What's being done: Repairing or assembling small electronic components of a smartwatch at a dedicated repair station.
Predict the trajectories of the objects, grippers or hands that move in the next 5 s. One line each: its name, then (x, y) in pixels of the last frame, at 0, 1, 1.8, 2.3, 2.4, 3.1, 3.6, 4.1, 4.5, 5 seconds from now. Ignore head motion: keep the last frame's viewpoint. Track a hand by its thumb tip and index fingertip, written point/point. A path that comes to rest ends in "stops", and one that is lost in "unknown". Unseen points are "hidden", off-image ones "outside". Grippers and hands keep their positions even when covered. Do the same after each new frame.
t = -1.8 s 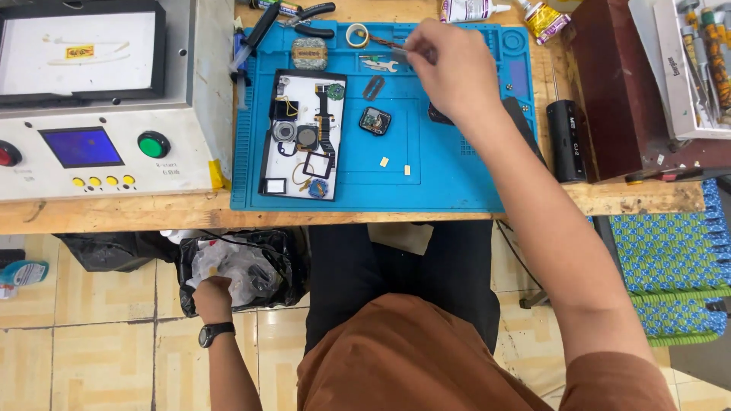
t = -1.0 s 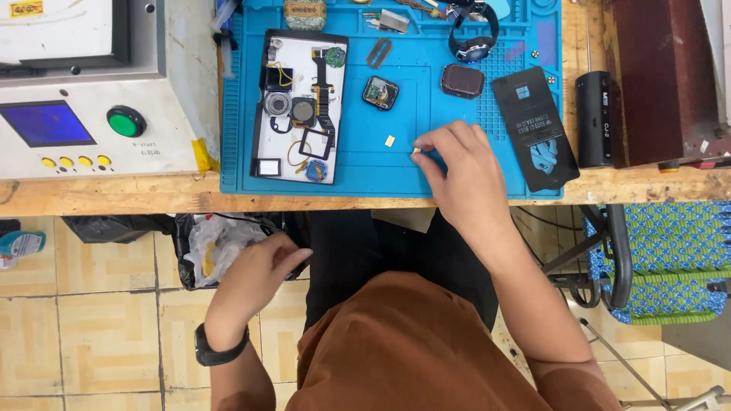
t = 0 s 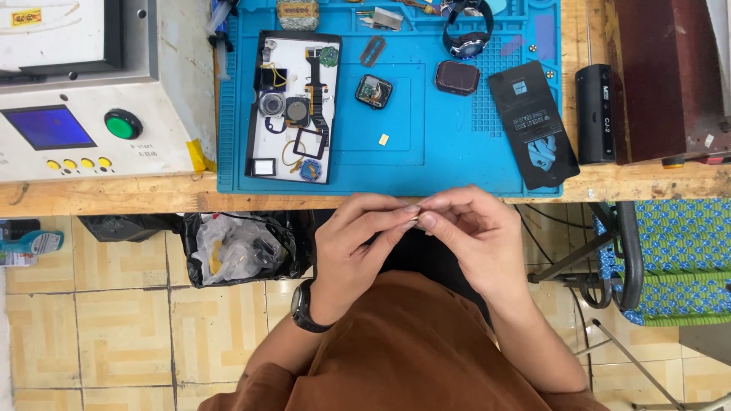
small pale yellow adhesive pad: (416, 213) (485, 168) stops
small pale yellow adhesive pad: (384, 139) hidden (431, 159) (412, 159) (414, 158) (409, 165) (417, 172) (417, 173) (422, 172) (417, 159)
left hand: (409, 220)/(416, 210) (392, 142)/(389, 139) (428, 167)/(431, 143) (410, 167)/(412, 157) (412, 165)/(411, 157) (409, 163)/(409, 161) (408, 170)/(415, 166) (414, 176)/(412, 166) (417, 175)/(417, 167) (418, 167)/(415, 163)
right hand: (420, 217)/(424, 201) (531, 190)/(533, 179) (410, 251)/(402, 243) (395, 279)/(383, 275) (402, 277)/(388, 272) (459, 203)/(454, 189) (422, 177)/(426, 167) (423, 174)/(424, 171) (426, 176)/(427, 170) (634, 187)/(568, 220)

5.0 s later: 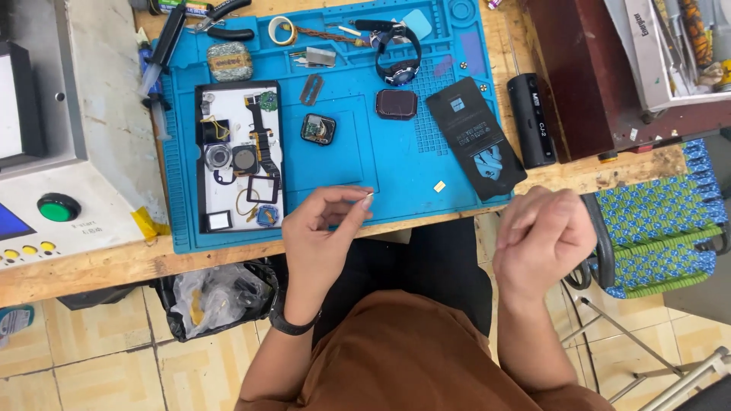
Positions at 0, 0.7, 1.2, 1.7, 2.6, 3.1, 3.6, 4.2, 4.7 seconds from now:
small pale yellow adhesive pad: (369, 194) (368, 210) (374, 207) (370, 196) (371, 195) (373, 197) (390, 193) stops
tiny round black and gold contact: (483, 87) (483, 87) (483, 87) (483, 87) hidden hidden hidden (395, 195) (393, 195)
left hand: (370, 201)/(367, 198) (366, 214)/(366, 207) (371, 213)/(366, 204) (365, 201)/(373, 188) (369, 204)/(374, 188) (370, 207)/(376, 191) (386, 198)/(392, 185) (372, 190)/(375, 175) (372, 190)/(374, 174)
right hand: (570, 195)/(520, 232) (398, 221)/(392, 206) (385, 213)/(383, 200) (464, 162)/(460, 143) (491, 86)/(489, 84) (491, 87)/(492, 87) (420, 200)/(417, 197) (398, 191)/(396, 192) (400, 186)/(395, 184)

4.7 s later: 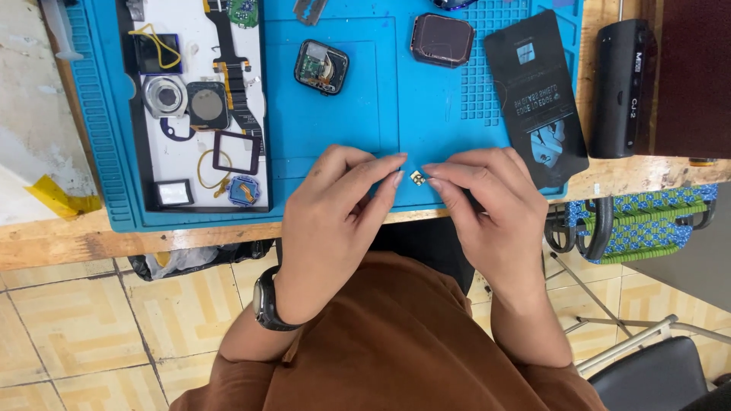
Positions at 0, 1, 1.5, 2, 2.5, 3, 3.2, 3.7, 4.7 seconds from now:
small pale yellow adhesive pad: (418, 178) (437, 200) (441, 218) (436, 216) (433, 215) (434, 215) (437, 218) (440, 214) (424, 226)
tiny round black and gold contact: (418, 178) (439, 202) (445, 221) (439, 221) (437, 218) (437, 220) (440, 222) (445, 220) (426, 230)
left hand: (397, 179)/(401, 154) (429, 209)/(428, 204) (433, 233)/(427, 219) (415, 226)/(428, 205) (426, 226)/(423, 212) (425, 226)/(421, 213) (430, 231)/(426, 217) (425, 225)/(433, 207) (412, 227)/(417, 216)
right hand: (434, 175)/(428, 171) (450, 199)/(450, 182) (450, 225)/(452, 212) (446, 220)/(455, 211) (441, 222)/(446, 214) (442, 225)/(457, 196) (448, 222)/(463, 200) (453, 214)/(479, 174) (433, 226)/(453, 204)

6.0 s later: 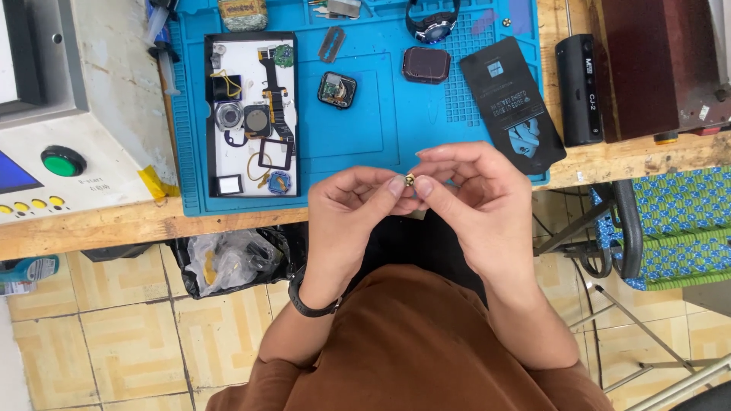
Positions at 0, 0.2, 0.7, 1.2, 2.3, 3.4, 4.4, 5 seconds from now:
small pale yellow adhesive pad: (409, 179) (411, 180) (410, 182) (410, 183) (395, 168) (385, 168) (400, 141) (382, 133)
tiny round black and gold contact: (409, 179) (411, 180) (410, 182) (410, 183) (395, 168) (385, 168) (400, 141) (382, 133)
left hand: (402, 184)/(404, 181) (405, 185)/(407, 182) (400, 189)/(404, 188) (394, 185)/(406, 184) (390, 171)/(392, 171) (377, 173)/(379, 167) (398, 150)/(396, 146) (373, 139)/(378, 134)
right hand: (417, 181)/(424, 157) (416, 181)/(426, 157) (418, 180)/(425, 157) (418, 183)/(426, 162) (449, 161)/(446, 146) (398, 180)/(390, 156) outside outside

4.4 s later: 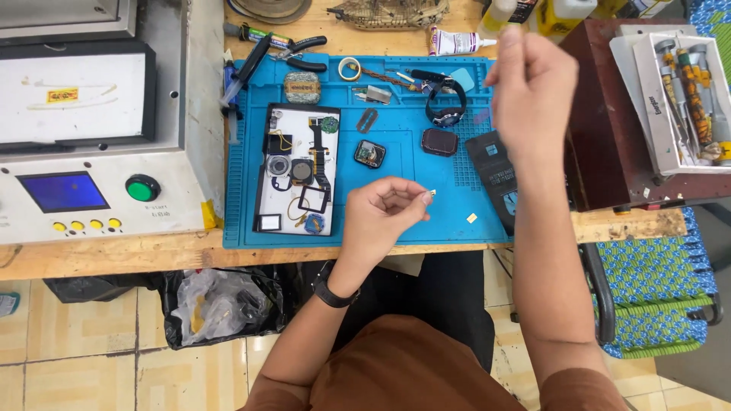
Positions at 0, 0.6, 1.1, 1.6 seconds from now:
small pale yellow adhesive pad: (432, 192) (418, 185) (419, 197) (442, 242)
tiny round black and gold contact: (432, 192) (418, 185) (419, 197) (442, 242)
black-handled cutting pliers: (298, 56) (290, 56) (358, 136) (462, 257)
left hand: (430, 198)/(428, 195) (411, 188)/(414, 186) (412, 200)/(418, 198) (434, 242)/(438, 243)
right hand: (514, 29)/(491, 81) (313, 71)/(278, 37) unknown

